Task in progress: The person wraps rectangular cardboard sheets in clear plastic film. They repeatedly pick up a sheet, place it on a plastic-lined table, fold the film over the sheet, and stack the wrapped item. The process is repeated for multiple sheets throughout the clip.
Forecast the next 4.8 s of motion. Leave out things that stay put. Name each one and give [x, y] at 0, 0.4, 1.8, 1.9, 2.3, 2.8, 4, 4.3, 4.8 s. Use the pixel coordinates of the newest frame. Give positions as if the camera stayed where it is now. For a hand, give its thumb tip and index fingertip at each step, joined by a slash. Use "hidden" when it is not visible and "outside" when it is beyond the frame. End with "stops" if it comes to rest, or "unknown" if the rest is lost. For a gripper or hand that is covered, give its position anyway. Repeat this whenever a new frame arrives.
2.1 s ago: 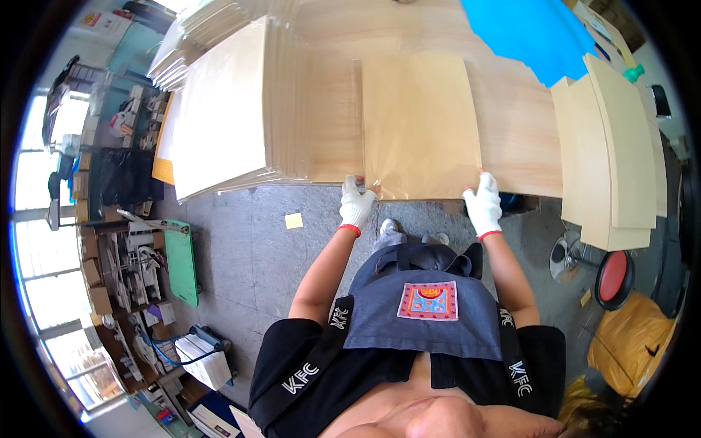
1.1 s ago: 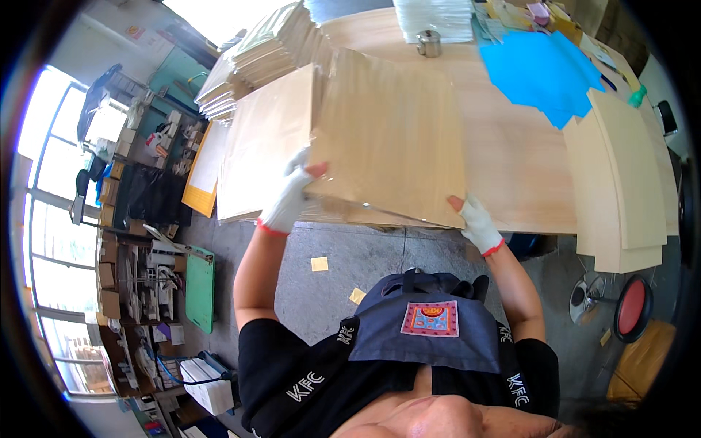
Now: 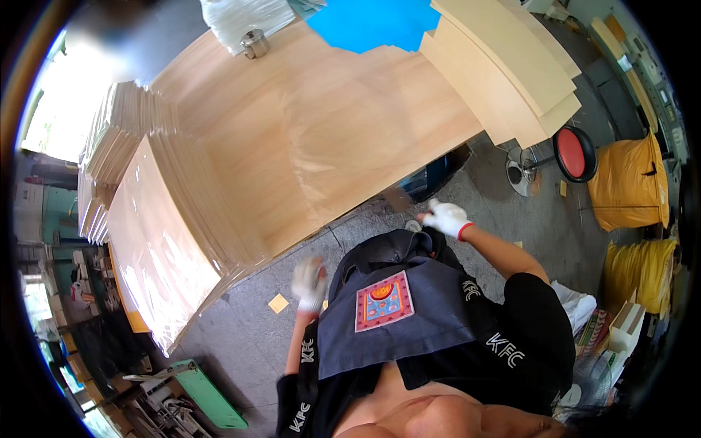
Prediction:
bundle of tan cardboard sheets: [515, 53] [515, 53] [549, 99] [550, 114] [534, 128] [509, 164] [422, 206] [414, 194] [400, 188]
clear plastic bag: [334, 142] [334, 142] [334, 142] [334, 142] [334, 142] [334, 142] [311, 148] [305, 151] [315, 154]
left hand: [323, 270]/[319, 261] [367, 175]/[360, 154] [485, 102]/[499, 111] [496, 118]/[492, 120] [495, 127]/[496, 127] [495, 250]/[501, 229] [316, 219]/[317, 209] [316, 212]/[315, 198] [316, 219]/[312, 211]
right hand: [419, 217]/[432, 213] [509, 134]/[515, 122] [567, 197]/[576, 183] [559, 223]/[567, 206] [568, 121]/[558, 129] [554, 159]/[555, 142] [458, 189]/[459, 178] [459, 177]/[464, 166] [447, 168]/[451, 157]

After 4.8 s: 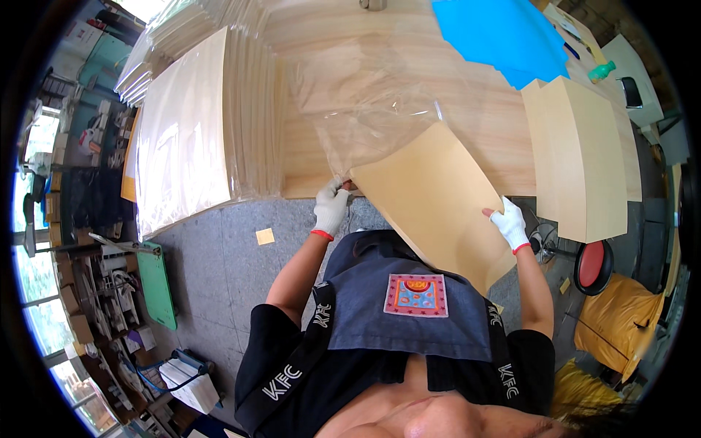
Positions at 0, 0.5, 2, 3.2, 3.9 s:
bundle of tan cardboard sheets: [436, 203] [431, 187] [401, 177] [388, 131] [386, 132]
clear plastic bag: [378, 126] [370, 125] [383, 132] [385, 146] [385, 140]
left hand: [346, 185]/[346, 176] [358, 180]/[363, 171] [328, 201]/[337, 201] [339, 232]/[340, 235] [338, 230]/[343, 234]
right hand: [485, 211]/[494, 202] [464, 186]/[478, 178] [457, 187]/[456, 185] [465, 211]/[475, 210] [356, 226]/[353, 219]

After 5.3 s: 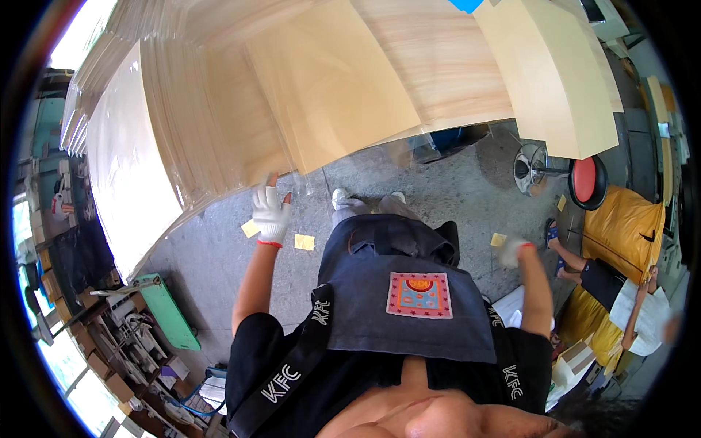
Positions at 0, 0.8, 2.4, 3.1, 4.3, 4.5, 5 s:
bundle of tan cardboard sheets: [331, 88] [331, 88] [309, 104] [113, 187] [119, 170] stops
clear plastic bag: [331, 88] [331, 88] [309, 104] [114, 186] [119, 170] stops
clear plastic bag: hidden hidden hidden [164, 59] [327, 21] [358, 30] [313, 66]
left hand: [284, 193]/[277, 177] [307, 201]/[300, 203] [260, 150]/[252, 128] [104, 261]/[110, 249] [343, 94]/[329, 55] [344, 98]/[335, 77] [365, 119]/[341, 94]
right hand: [508, 227]/[511, 224] [429, 147]/[416, 138] [396, 142]/[380, 148] [166, 169]/[187, 162] [383, 68]/[378, 54] [398, 76]/[403, 67] [572, 147]/[581, 142]

